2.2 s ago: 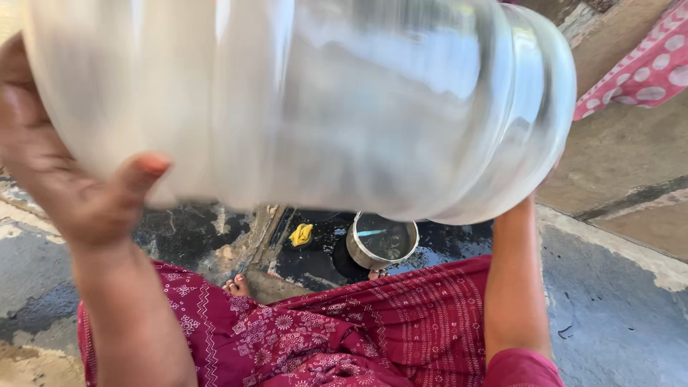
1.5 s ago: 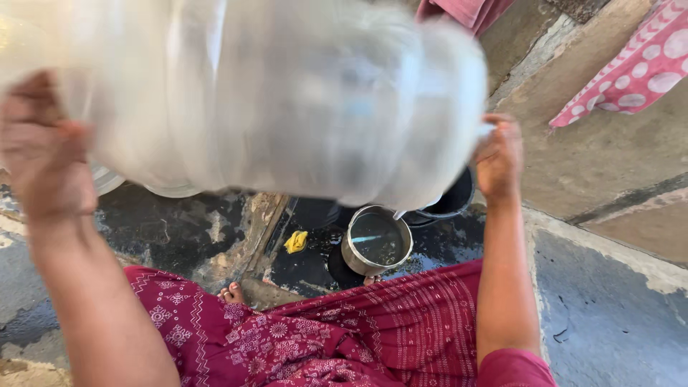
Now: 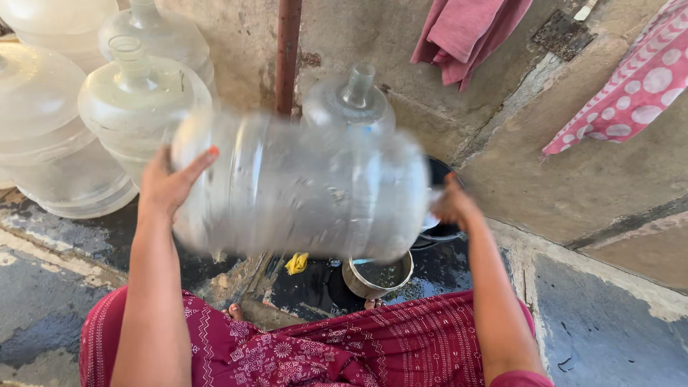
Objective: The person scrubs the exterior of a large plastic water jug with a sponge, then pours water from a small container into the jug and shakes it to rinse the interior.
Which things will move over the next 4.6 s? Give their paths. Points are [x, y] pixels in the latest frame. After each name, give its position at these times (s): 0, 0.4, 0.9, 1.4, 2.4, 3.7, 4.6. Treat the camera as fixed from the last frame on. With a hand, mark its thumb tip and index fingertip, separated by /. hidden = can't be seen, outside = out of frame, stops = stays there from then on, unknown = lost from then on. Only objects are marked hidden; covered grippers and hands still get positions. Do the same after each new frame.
large clear plastic water jug: [301, 188] [284, 115] [306, 149] [300, 98] [288, 100] [310, 131] [301, 128]
left hand: [214, 153]/[191, 138] [126, 155]/[92, 88] [214, 143]/[180, 114] [157, 171]/[123, 101] [147, 154]/[117, 93] [217, 158]/[182, 117] [197, 153]/[162, 116]
right hand: [449, 177]/[435, 201] [508, 153]/[480, 152] [460, 166]/[441, 179] [505, 150]/[485, 140] [502, 157]/[486, 141] [478, 160]/[465, 157] [486, 151]/[465, 152]

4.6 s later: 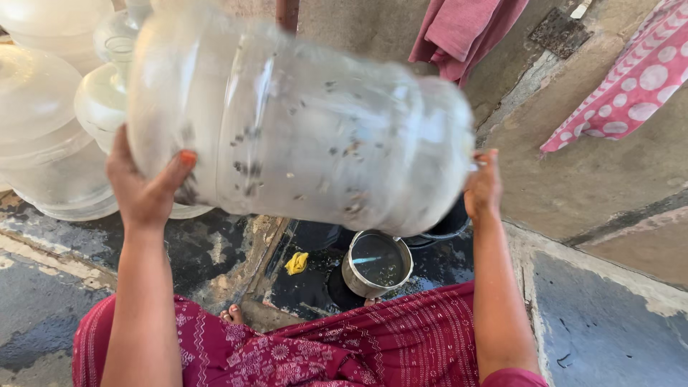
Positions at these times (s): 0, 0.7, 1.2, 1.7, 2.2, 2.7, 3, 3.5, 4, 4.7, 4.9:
large clear plastic water jug: [301, 129] [307, 106] [299, 210] [297, 111] [305, 208] [318, 125] [285, 185] [259, 190] [308, 134] [297, 136] [305, 132]
left hand: [195, 155]/[159, 116] [169, 176]/[128, 110] [220, 175]/[192, 176] [179, 189]/[124, 113] [218, 170]/[194, 179] [214, 186]/[164, 119] [196, 155]/[173, 155] [188, 151]/[160, 159] [191, 219]/[103, 149] [175, 165]/[150, 124] [202, 204]/[139, 130]
right hand: [489, 151]/[466, 152] [515, 155]/[500, 140] [436, 181]/[431, 216] [510, 152]/[491, 140] [439, 174]/[432, 200] [508, 156]/[487, 146] [433, 178]/[431, 208] [414, 190]/[403, 218] [530, 154]/[523, 138] [491, 153]/[477, 154] [526, 151]/[503, 134]

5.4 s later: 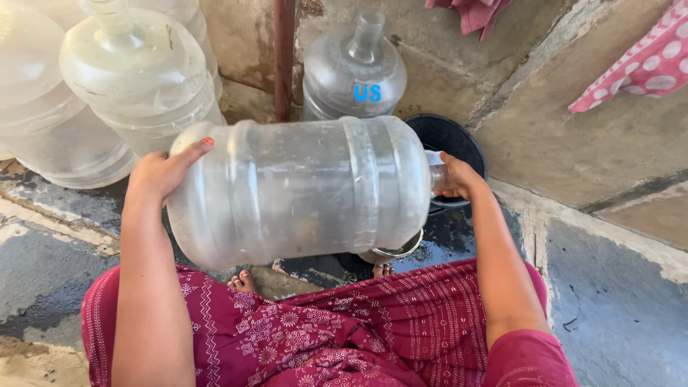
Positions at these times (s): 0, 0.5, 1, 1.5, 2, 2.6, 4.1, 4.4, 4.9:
large clear plastic water jug: [301, 189] [321, 93] [302, 188] [305, 98] [300, 188] [310, 95] [264, 168] [258, 171] [315, 96]
left hand: [208, 148]/[178, 162] [198, 190]/[120, 86] [210, 147]/[185, 154] [187, 190]/[106, 95] [206, 153]/[187, 155] [210, 165]/[140, 82] [180, 123]/[150, 137] [174, 122]/[151, 137] [167, 177]/[110, 87]
right hand: [444, 150]/[433, 165] [547, 113]/[521, 101] [441, 156]/[439, 188] [530, 126]/[509, 106] [441, 164]/[438, 169] [511, 118]/[481, 114] [433, 155]/[412, 188] [424, 154]/[410, 188] [576, 113]/[542, 111]

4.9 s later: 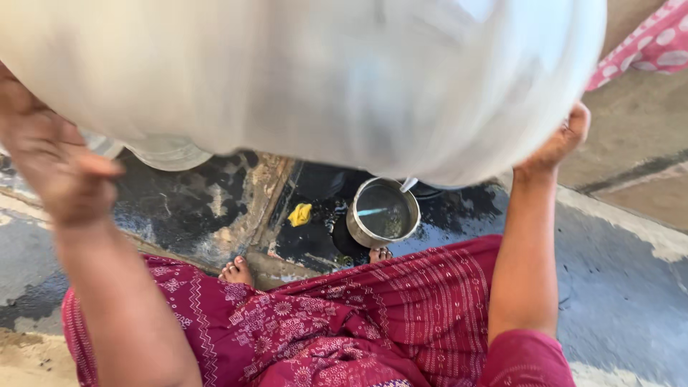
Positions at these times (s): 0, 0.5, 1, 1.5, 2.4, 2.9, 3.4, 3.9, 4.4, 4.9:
large clear plastic water jug: [301, 70] [298, 167] [292, 77] [292, 176] [287, 157] [297, 74] [303, 157] [316, 60] [300, 168] [302, 73]
left hand: [132, 164]/[57, 60] [202, 124]/[179, 128] [157, 170]/[59, 68] [197, 135]/[162, 145] [185, 123]/[163, 123] [89, 188]/[10, 51] [206, 105]/[188, 111] [159, 140]/[81, 28] [203, 119]/[165, 140] [151, 141]/[79, 46]
right hand: [583, 87]/[546, 85] [453, 132]/[444, 160] [541, 96]/[523, 73] [431, 133]/[423, 157] [448, 123]/[434, 141] [578, 94]/[537, 94] [456, 133]/[440, 162] [595, 95]/[535, 94] [447, 129]/[444, 169] [531, 110]/[508, 91]

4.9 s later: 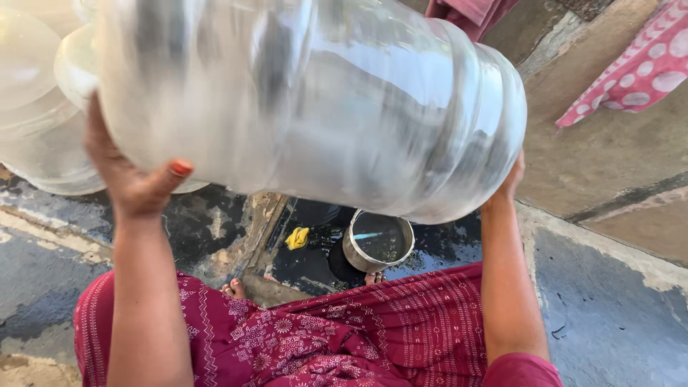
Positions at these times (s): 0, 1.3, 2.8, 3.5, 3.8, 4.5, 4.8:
large clear plastic water jug: [310, 103] [305, 165] [389, 86] [404, 86] [450, 80] [394, 113] [390, 118]
left hand: [177, 158]/[121, 77] [217, 128]/[197, 129] unknown
right hand: [519, 141]/[497, 124] [453, 158]/[440, 188] [422, 173]/[403, 158] [399, 159]/[383, 142] [398, 153]/[382, 137] [404, 170]/[390, 154] [407, 180]/[396, 165]

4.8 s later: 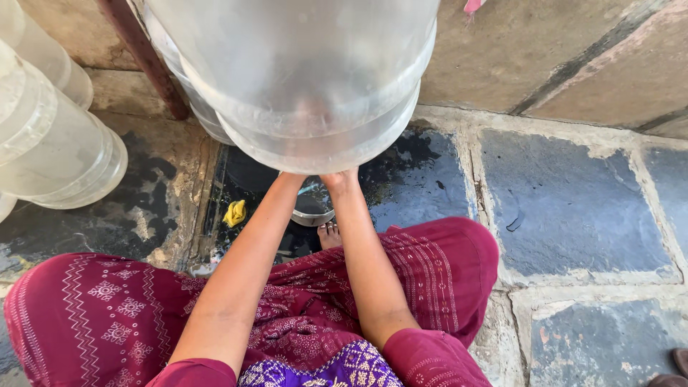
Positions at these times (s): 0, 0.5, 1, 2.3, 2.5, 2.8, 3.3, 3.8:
large clear plastic water jug: [301, 65] [313, 58] [409, 11] [377, 8] [359, 16] [334, 21] [315, 7] outside
left hand: [337, 130]/[291, 94] [327, 126]/[296, 98] [372, 115]/[352, 89] [359, 114]/[344, 100] [355, 118]/[339, 104] [349, 112]/[331, 98] [341, 98]/[317, 82] [368, 92]/[348, 70]
right hand: [347, 127]/[331, 115] [338, 151]/[335, 145] [373, 116]/[356, 103] [356, 104]/[340, 94] [354, 116]/[337, 108] [333, 139]/[332, 145] [333, 91]/[319, 83] [353, 90]/[341, 78]

